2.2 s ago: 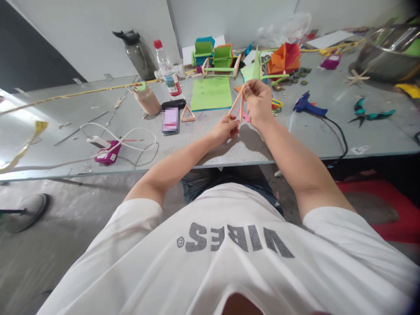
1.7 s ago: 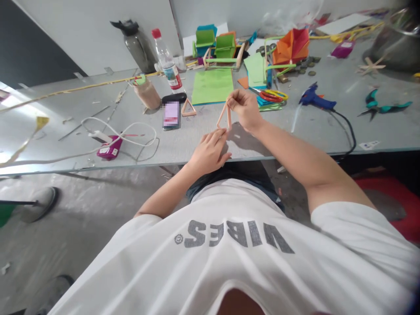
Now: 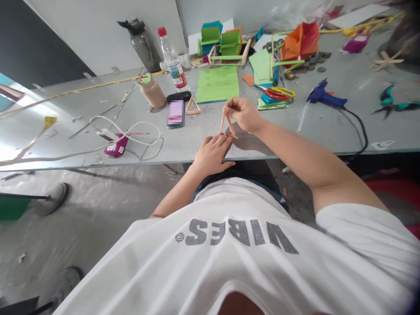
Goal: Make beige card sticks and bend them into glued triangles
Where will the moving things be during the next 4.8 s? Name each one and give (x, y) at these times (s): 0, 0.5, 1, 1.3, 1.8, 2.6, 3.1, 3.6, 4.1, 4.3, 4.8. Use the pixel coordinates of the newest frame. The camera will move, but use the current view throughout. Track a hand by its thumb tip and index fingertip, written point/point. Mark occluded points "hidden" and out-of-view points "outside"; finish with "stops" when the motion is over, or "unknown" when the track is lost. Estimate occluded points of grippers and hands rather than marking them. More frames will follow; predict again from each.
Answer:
beige card triangle: (227, 125) (228, 124) (227, 125) (228, 124) (234, 121) (233, 119) (231, 120) (233, 115) (239, 108) stops
left hand: (232, 162)/(233, 138) (230, 162)/(233, 137) (231, 163)/(234, 137) (229, 145)/(230, 136) (235, 106)/(228, 100) (232, 109)/(225, 107) (232, 108)/(224, 107) (224, 107)/(220, 108) (220, 138)/(226, 122) (222, 133)/(227, 119) (221, 112)/(214, 113)
right hand: (215, 105)/(226, 112) (216, 105)/(229, 112) (216, 106)/(229, 112) (218, 103)/(231, 110) (225, 96)/(235, 103) (223, 103)/(235, 106) (222, 104)/(232, 106) (227, 97)/(237, 101) (230, 88)/(241, 91) (230, 87)/(241, 91) (235, 85)/(243, 89)

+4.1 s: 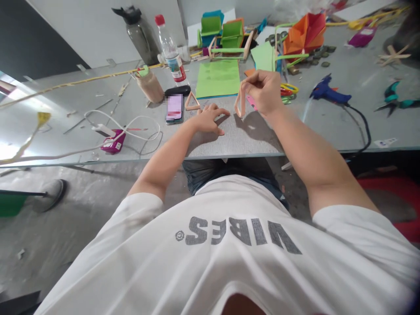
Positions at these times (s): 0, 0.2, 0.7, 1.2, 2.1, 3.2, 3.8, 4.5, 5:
left hand: (220, 134)/(227, 117) (222, 129)/(227, 114) (222, 107)/(214, 108) (225, 95)/(218, 104) (218, 97)/(215, 101) (219, 131)/(217, 129) (221, 131)/(218, 128) (219, 134)/(220, 133) (216, 136)/(214, 142)

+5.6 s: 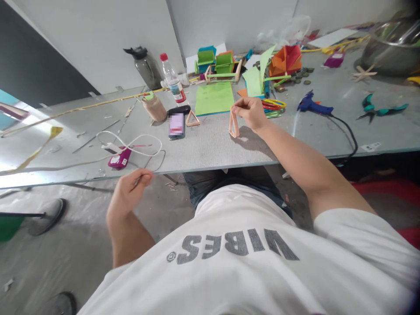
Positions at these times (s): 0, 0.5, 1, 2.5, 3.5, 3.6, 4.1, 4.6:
left hand: (147, 176)/(150, 179) (242, 103)/(232, 103) (232, 109)/(229, 111) (239, 102)/(229, 110) (235, 105)/(227, 110) (233, 103)/(227, 110) (236, 101)/(231, 110) (227, 130)/(226, 130)
right hand: (224, 105)/(235, 110) (233, 105)/(236, 108) (229, 107)/(234, 110) (232, 99)/(237, 108) (225, 104)/(236, 111) (226, 103)/(236, 111) (230, 100)/(237, 108) (228, 115)/(231, 110)

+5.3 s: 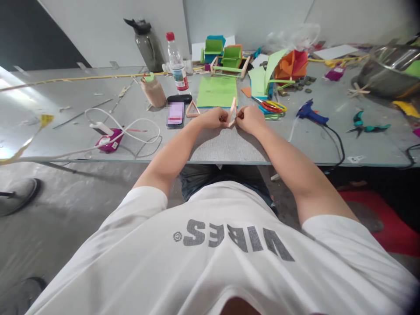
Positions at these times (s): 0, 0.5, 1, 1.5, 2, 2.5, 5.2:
beige card triangle: (193, 109) (193, 109) (193, 109) (193, 109) (193, 109) hidden (227, 119)
left hand: (224, 127)/(222, 126) (223, 128)/(226, 128) (224, 129)/(227, 129) (225, 130)/(227, 129) (223, 129)/(227, 130) (204, 114)/(200, 112) unknown

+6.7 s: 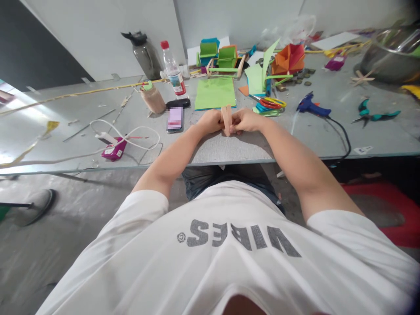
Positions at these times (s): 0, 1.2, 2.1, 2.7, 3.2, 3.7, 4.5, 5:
beige card triangle: (229, 120) (229, 113) (231, 112) (230, 112) hidden hidden (227, 108) (228, 112)
beige card triangle: (225, 121) (224, 113) (228, 111) (227, 112) (227, 112) (227, 111) (223, 111) (224, 116)
left hand: (224, 124)/(224, 127) (220, 124)/(225, 122) (223, 118)/(224, 117) (221, 120)/(223, 121) (222, 119)/(224, 121) (221, 120)/(224, 122) (221, 116)/(222, 118) (221, 120)/(221, 119)
right hand: (225, 137)/(227, 129) (227, 127)/(230, 121) (231, 120)/(230, 119) (229, 119)/(231, 118) unknown

